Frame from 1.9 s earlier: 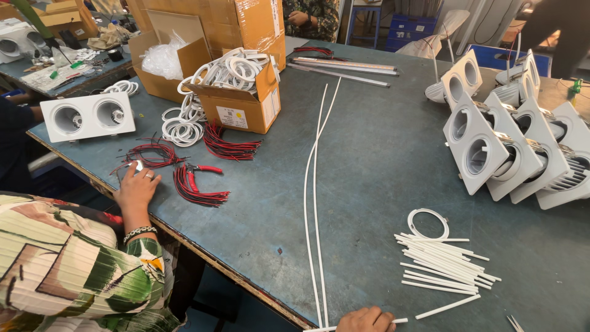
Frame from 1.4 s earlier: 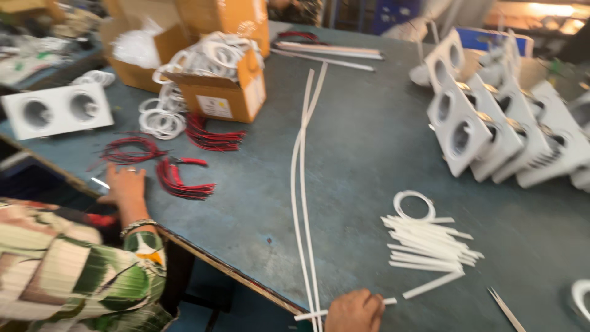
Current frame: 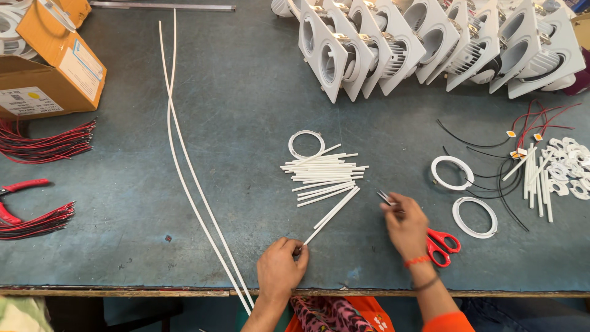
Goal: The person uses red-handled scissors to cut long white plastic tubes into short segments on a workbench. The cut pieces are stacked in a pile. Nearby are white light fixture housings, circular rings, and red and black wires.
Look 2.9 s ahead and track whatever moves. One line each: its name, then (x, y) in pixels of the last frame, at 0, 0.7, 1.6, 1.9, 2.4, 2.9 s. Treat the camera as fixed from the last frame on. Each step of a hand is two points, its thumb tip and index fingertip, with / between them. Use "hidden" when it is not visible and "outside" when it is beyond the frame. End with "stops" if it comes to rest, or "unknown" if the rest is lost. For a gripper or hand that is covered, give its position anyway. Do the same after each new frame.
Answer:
red-handled scissors: (431, 242) (426, 236) (364, 272) (350, 268) (345, 264) (344, 263)
right hand: (387, 206)/(391, 193) (441, 263)/(451, 251) (373, 290)/(381, 305) (359, 282)/(363, 299) (352, 276)/(363, 297) (350, 285)/(363, 298)

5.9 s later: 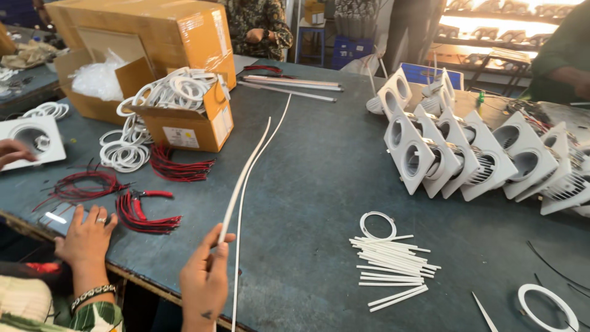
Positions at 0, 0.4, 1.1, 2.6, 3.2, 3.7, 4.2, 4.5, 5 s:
red-handled scissors: (486, 314) (486, 314) (486, 314) outside outside outside outside outside outside
long white plastic tube: (224, 231) (309, 263) (358, 319) outside outside outside stops
left hand: (216, 248)/(212, 231) (36, 203)/(88, 165) (267, 306)/(260, 274) outside outside outside outside stops
right hand: (437, 313)/(456, 314) (337, 237)/(310, 248) (355, 316)/(342, 315) outside outside outside outside outside outside

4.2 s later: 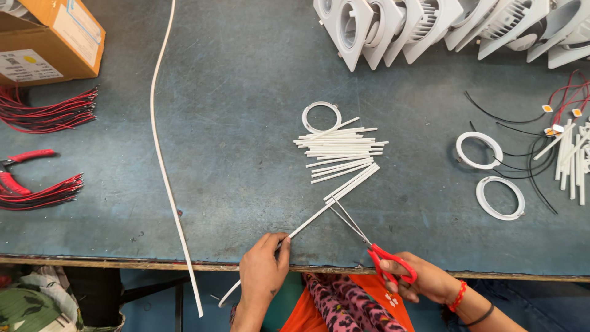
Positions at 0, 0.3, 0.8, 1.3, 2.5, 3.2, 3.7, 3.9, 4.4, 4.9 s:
red-handled scissors: (372, 247) (367, 245) (364, 246) (364, 245) (378, 245) (419, 236) (412, 227) (393, 222) (413, 203) (419, 210)
long white plastic tube: (293, 234) (293, 234) (293, 235) (299, 228) (281, 212) (266, 207) (311, 242) (315, 251) (337, 235) (328, 248)
white tube segment: hidden hidden hidden hidden (340, 175) (351, 166) (348, 173) stops
left hand: (287, 241)/(286, 238) (288, 240)/(286, 238) (289, 239)/(287, 238) (318, 219)/(313, 211) (300, 207)/(293, 202) (327, 174)/(323, 169) (338, 236)/(340, 225) (341, 249)/(344, 237) (336, 223)/(331, 214) (316, 175)/(313, 172)
right hand: (385, 259)/(391, 282) (377, 257)/(384, 278) (370, 264)/(384, 280) (369, 272)/(383, 277) (374, 268)/(379, 272) (395, 248)/(390, 257) (371, 242)/(376, 234) (357, 240)/(360, 231) (371, 220)/(375, 214) (375, 222)/(375, 218)

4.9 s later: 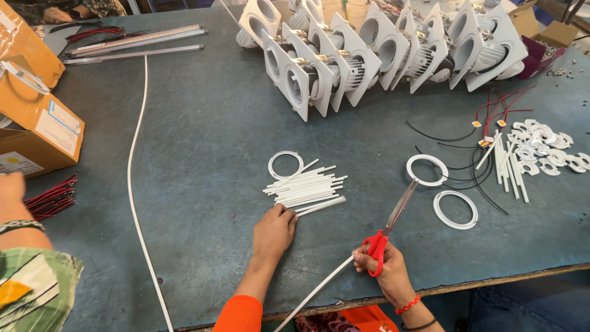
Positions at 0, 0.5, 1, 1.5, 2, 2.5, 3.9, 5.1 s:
red-handled scissors: (383, 234) (393, 230) (392, 217) (391, 211) (393, 212) (383, 253) (316, 262) (316, 262)
long white plastic tube: (318, 289) (327, 288) (288, 250) (251, 249) (253, 242) (238, 252) (233, 253) (229, 277)
left hand: (295, 217)/(292, 215) (327, 295)/(324, 280) (283, 254)/(280, 248) (281, 232)/(278, 229) (283, 225)/(280, 222) (287, 221)/(285, 219) (286, 218)/(285, 217) (290, 224)/(288, 222)
right hand: (357, 253)/(358, 249) (364, 250)/(367, 246) (363, 233)/(369, 227) (373, 221)/(383, 221) (373, 221)/(383, 221) (371, 272)/(372, 271) (314, 275)/(328, 297) (314, 276)/(330, 294)

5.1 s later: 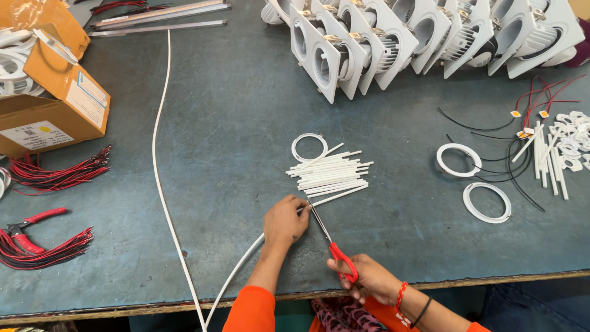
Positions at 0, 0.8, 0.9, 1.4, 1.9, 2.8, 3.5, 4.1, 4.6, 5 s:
red-handled scissors: (333, 246) (330, 242) (341, 242) (366, 240) (410, 201) (434, 204) (434, 204) (361, 261) (349, 254) (345, 253)
long white plastic tube: (247, 255) (248, 256) (252, 265) (335, 269) (318, 239) (284, 239) (279, 241) (266, 251) (259, 252) (259, 249)
left hand: (308, 208)/(307, 206) (302, 202)/(300, 199) (302, 215)/(300, 209) (338, 266)/(336, 264) (293, 240)/(290, 235) (294, 233)/(291, 230) (292, 234)/(289, 231) (294, 230)/(292, 228) (292, 224)/(292, 224) (292, 225)/(291, 224)
right hand: (330, 260)/(345, 279) (329, 264)/(339, 272) (335, 266)/(341, 266) (344, 267)/(349, 249) (385, 215)/(394, 209) (402, 212)/(411, 209) (401, 213)/(411, 211) (367, 273)/(374, 291) (352, 265)/(366, 288) (348, 265)/(365, 286)

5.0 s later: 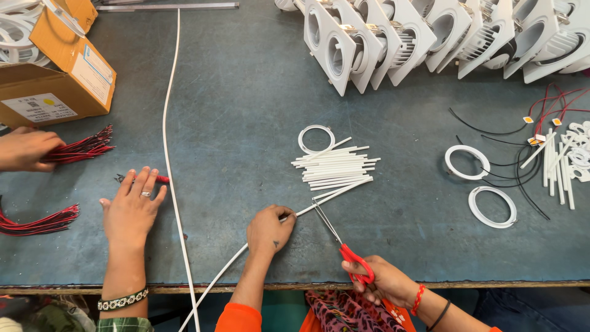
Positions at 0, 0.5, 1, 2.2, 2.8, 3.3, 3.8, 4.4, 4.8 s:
red-handled scissors: (344, 247) (343, 247) (344, 246) (344, 239) (373, 246) (426, 227) (419, 217) (431, 223) (429, 206)
long white plastic tube: (258, 238) (255, 245) (244, 257) (244, 259) (254, 275) (275, 242) (305, 215) stops
white tube segment: hidden hidden hidden hidden (343, 189) (342, 189) (333, 207) stops
left hand: (292, 216)/(291, 215) (308, 211)/(304, 206) (312, 206)/(310, 203) (314, 203)/(313, 202) (304, 235)/(302, 227) (325, 207)/(322, 197) (310, 215)/(307, 197) (313, 215)/(312, 199) (311, 207)/(313, 196)
right hand: (345, 260)/(362, 281) (343, 263)/(359, 279) (345, 263)/(361, 279) (344, 255)/(362, 270) (371, 271)/(379, 265) (434, 247)/(454, 235) (431, 236)/(448, 224) (440, 243)/(458, 231) (425, 232)/(436, 223)

